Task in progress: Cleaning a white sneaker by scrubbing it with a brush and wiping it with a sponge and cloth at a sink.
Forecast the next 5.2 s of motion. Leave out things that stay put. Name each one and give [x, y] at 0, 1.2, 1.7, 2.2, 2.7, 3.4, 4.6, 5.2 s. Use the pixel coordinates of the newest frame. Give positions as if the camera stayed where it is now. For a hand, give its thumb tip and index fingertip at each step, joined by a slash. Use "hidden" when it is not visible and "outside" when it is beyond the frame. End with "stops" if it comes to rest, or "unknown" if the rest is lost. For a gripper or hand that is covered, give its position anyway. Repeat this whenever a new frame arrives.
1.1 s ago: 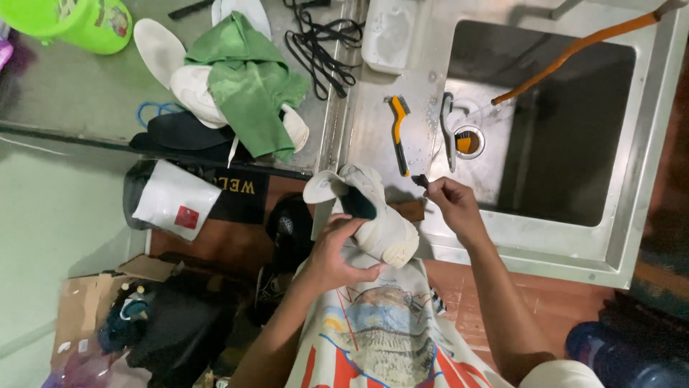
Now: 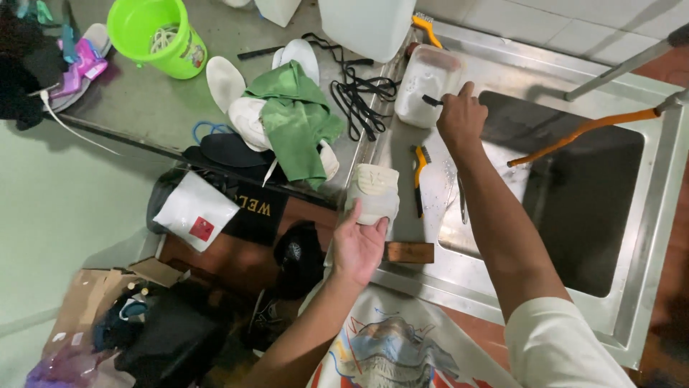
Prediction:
white sneaker with dark teal lining: [372, 197] [376, 200] [371, 206] [371, 203] [401, 196] [404, 204] [377, 211] [371, 206]
small black scrub brush: [448, 105] [424, 204] [427, 207] [410, 219] [418, 225] [437, 229] [420, 225] [410, 227]
left hand: [357, 197]/[364, 192] [351, 193]/[364, 184] [341, 203]/[355, 189] [341, 205]/[353, 190] [344, 216]/[382, 220] [350, 229]/[383, 230] [313, 225]/[354, 210] [311, 218]/[349, 207]
right hand: [451, 111]/[446, 105] [418, 200]/[426, 207] [420, 205]/[423, 212] [404, 216]/[410, 222] [410, 221]/[421, 225] [434, 225]/[445, 230] [417, 220]/[415, 231] [408, 216]/[405, 230]

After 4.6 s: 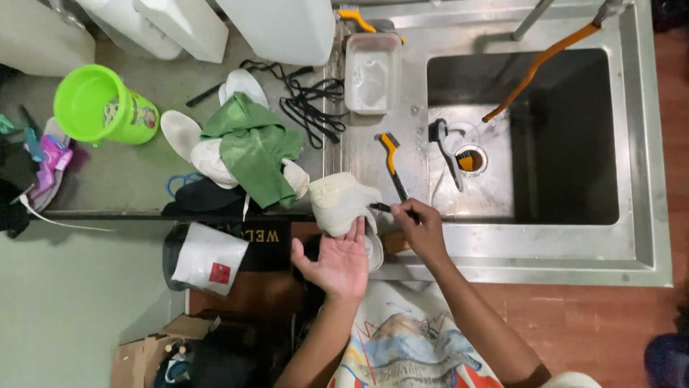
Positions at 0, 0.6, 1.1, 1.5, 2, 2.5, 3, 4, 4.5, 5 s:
white sneaker with dark teal lining: [347, 210] [340, 207] [379, 217] [418, 233] [414, 219] [443, 251] [444, 253] [442, 242] [447, 238] [432, 236]
small black scrub brush: [396, 210] [385, 215] [479, 198] [479, 229] [464, 236] [463, 242] [471, 235] [462, 252] [468, 246] [463, 231]
left hand: [287, 243]/[325, 216] [284, 236]/[320, 214] [406, 242]/[385, 217] [448, 293]/[429, 267] [445, 307]/[430, 298] [436, 317]/[424, 258] [431, 319]/[424, 267] [430, 307]/[401, 297] [443, 305]/[408, 294] [441, 297]/[436, 242]
right hand: [392, 206]/[394, 218] [381, 205]/[382, 220] [487, 197]/[475, 204] [471, 230]/[479, 232] [457, 236]/[469, 238] [458, 243]/[466, 245] [465, 235]/[480, 236] [461, 256]/[463, 261] [466, 248]/[473, 256] [460, 227]/[473, 235]

